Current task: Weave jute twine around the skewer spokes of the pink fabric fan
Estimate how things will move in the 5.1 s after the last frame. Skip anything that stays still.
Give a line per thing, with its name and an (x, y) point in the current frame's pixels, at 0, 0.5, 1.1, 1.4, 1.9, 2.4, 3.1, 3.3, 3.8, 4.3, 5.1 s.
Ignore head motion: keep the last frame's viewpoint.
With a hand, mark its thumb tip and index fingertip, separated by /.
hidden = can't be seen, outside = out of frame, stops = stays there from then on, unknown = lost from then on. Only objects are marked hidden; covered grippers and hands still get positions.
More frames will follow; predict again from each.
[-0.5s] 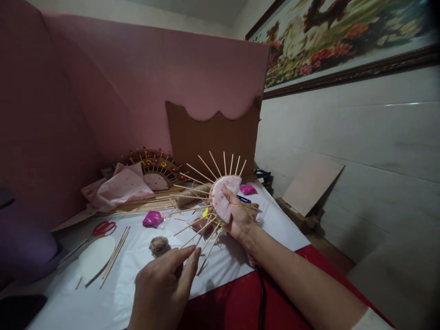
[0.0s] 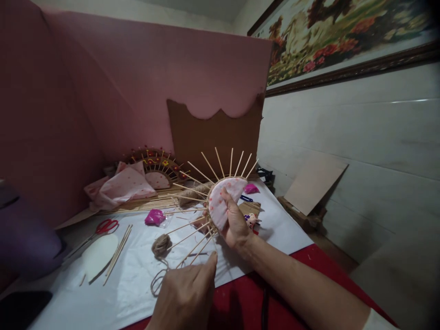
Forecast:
pink fabric fan with skewer spokes: (223, 202) (220, 206) (234, 192) (234, 192) (232, 194) (220, 206) (221, 204) (221, 203) (227, 198) (223, 195) (220, 200)
jute twine strand with small ball: (162, 247) (160, 248) (162, 246) (162, 247) (162, 247) (161, 249) (159, 249) (159, 248) (159, 245) (153, 245) (192, 251)
left hand: (207, 272)/(221, 259) (219, 281)/(235, 259) (202, 271)/(213, 251) (198, 264)/(208, 247) (197, 259)/(211, 245) (208, 270)/(222, 267) (196, 257)/(207, 249) (201, 252)/(212, 238) (211, 226)/(211, 224) (190, 213)/(190, 212) (186, 218)/(185, 217)
right hand: (222, 192)/(215, 196) (222, 194)/(212, 203) (238, 182)/(226, 186) (237, 181)/(227, 185) (234, 183)/(225, 188) (223, 192)/(209, 204) (226, 191)/(209, 198) (226, 191)/(209, 196) (233, 188)/(214, 195) (215, 195)/(211, 203) (210, 200)/(208, 208)

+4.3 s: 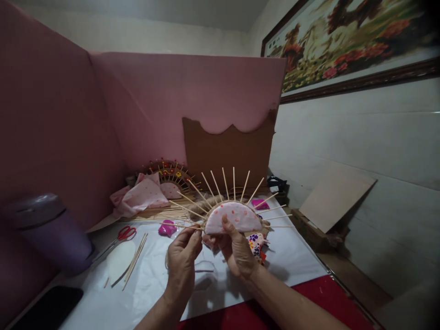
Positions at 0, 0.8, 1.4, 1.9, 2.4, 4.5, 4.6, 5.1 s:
pink fabric fan with skewer spokes: (232, 218) (229, 223) (228, 223) (227, 225) (227, 227) (214, 249) (220, 234) (230, 223)
jute twine strand with small ball: (167, 261) (201, 270) (202, 268) (201, 267) (201, 257) hidden (202, 269) (196, 269)
left hand: (201, 232)/(201, 231) (197, 238)/(196, 236) (198, 241)/(200, 237) (196, 235)/(198, 241) (197, 237)/(194, 243) unknown
right hand: (224, 218)/(220, 224) (220, 223)/(217, 229) (221, 222)/(216, 229) (215, 228)/(212, 237) (211, 231)/(209, 243) (202, 250)/(197, 236) (206, 239)/(201, 238) (212, 229)/(208, 233)

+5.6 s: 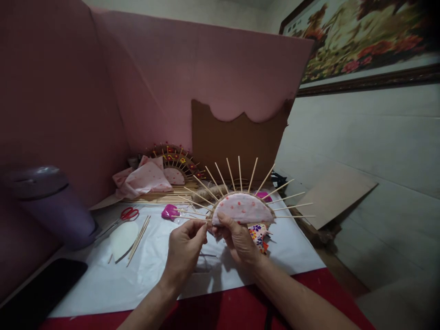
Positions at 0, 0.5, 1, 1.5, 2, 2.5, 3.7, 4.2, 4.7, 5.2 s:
pink fabric fan with skewer spokes: (241, 209) (240, 206) (245, 203) (245, 202) (231, 210) (234, 207) (232, 208) (230, 212) (229, 211) (240, 200)
jute twine strand with small ball: (205, 254) (186, 259) (175, 243) (175, 241) (191, 253) (193, 260) (197, 258) (196, 255) (197, 257) (179, 242)
left hand: (209, 225)/(210, 229) (191, 215)/(187, 220) (182, 208)/(181, 209) (186, 211)/(181, 216) (202, 224)/(201, 216) (210, 230)/(210, 230) (206, 225)/(204, 232) (205, 226)/(207, 231) (207, 222)/(202, 233) (188, 217)/(183, 223)
right hand: (221, 214)/(218, 221) (221, 213)/(220, 221) (229, 206)/(230, 212) (229, 207)/(229, 216) (220, 222)/(215, 230) (223, 215)/(220, 221) (221, 219)/(217, 226) (220, 224)/(216, 231) (219, 226)/(216, 233) (228, 212)/(226, 219)

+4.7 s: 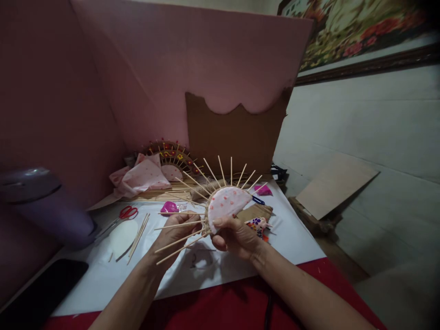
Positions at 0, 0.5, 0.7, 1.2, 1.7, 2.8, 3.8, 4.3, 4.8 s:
pink fabric fan with skewer spokes: (226, 206) (237, 195) (239, 193) (237, 196) (222, 210) (227, 203) (223, 203) (219, 212) (214, 219)
jute twine strand with small ball: (195, 254) (176, 240) (176, 239) (174, 239) (194, 259) (174, 243) (175, 238) (175, 241) (194, 238)
left hand: (204, 219)/(200, 229) (184, 214)/(180, 220) (183, 215)/(179, 220) (178, 206)/(177, 208) (201, 218)/(193, 223) (184, 210)/(178, 220) (176, 209)/(172, 212) (191, 214)/(186, 219) (207, 225)/(201, 227)
right hand: (217, 222)/(214, 228) (225, 208)/(224, 215) (225, 206)/(225, 214) (223, 210)/(219, 220) (215, 230)/(212, 239) (217, 227)/(218, 231) (218, 230)/(220, 234) (217, 247)/(213, 247) (216, 256)/(214, 254)

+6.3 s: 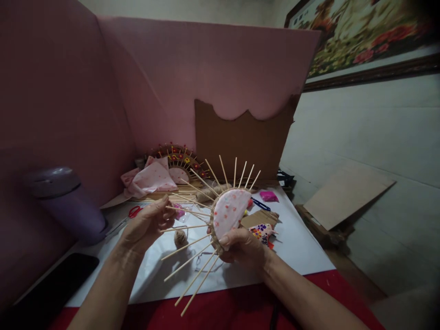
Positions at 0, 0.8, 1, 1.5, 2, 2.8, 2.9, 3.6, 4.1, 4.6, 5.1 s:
pink fabric fan with skewer spokes: (229, 212) (226, 211) (226, 210) (232, 209) (232, 211) (230, 223) (231, 222) (226, 222) (227, 218) (226, 222) (230, 221)
jute twine strand with small ball: (180, 238) (183, 238) (182, 240) (181, 249) (179, 247) (180, 245) (181, 245) (201, 255) stops
left hand: (171, 201)/(170, 203) (175, 197)/(179, 205) (183, 200)/(181, 201) (184, 209)/(195, 213) (178, 194)/(180, 196) (198, 193)/(194, 196) (202, 196)/(199, 198) (210, 223)/(209, 218) (210, 224)/(212, 221) (209, 227)/(213, 219) (213, 231)/(214, 223)
right hand: (224, 243)/(213, 239) (218, 240)/(214, 236) (220, 242)/(212, 239) (227, 241)/(214, 234) (231, 245)/(217, 238) (233, 259)/(226, 260) (234, 258)/(225, 258) (229, 255)/(211, 253) (229, 252)/(215, 251) (229, 247)/(213, 250) (227, 215)/(220, 219)

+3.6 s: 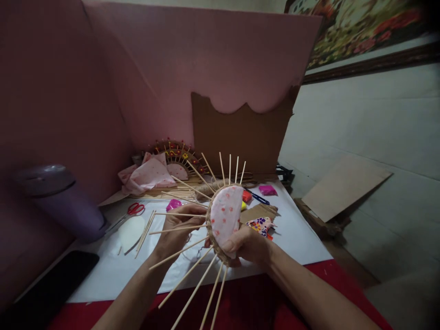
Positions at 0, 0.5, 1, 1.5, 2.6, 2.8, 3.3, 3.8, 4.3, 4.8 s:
pink fabric fan with skewer spokes: (225, 216) (225, 213) (225, 216) (229, 215) (229, 215) (229, 216) (229, 213) (229, 217) (222, 232) (222, 230)
jute twine strand with small ball: (200, 249) (199, 250) (200, 249) (199, 250) (181, 239) (182, 240) (176, 238) (177, 238) (192, 235) (194, 234)
left hand: (208, 217)/(207, 213) (209, 219)/(211, 216) (208, 221)/(212, 214) (212, 225)/(213, 218) (195, 209)/(184, 223) (190, 210)/(181, 221) (185, 213)/(173, 222) (182, 206)/(179, 213) (200, 209)/(197, 218) (202, 213)/(198, 220)
right hand: (228, 249)/(210, 247) (228, 245)/(214, 245) (228, 241)/(212, 244) (226, 210)/(219, 214) (227, 216)/(216, 214) (227, 216)/(217, 214) (225, 214)/(219, 213) (224, 221)/(215, 218) (219, 238)/(206, 232) (220, 238)/(208, 231)

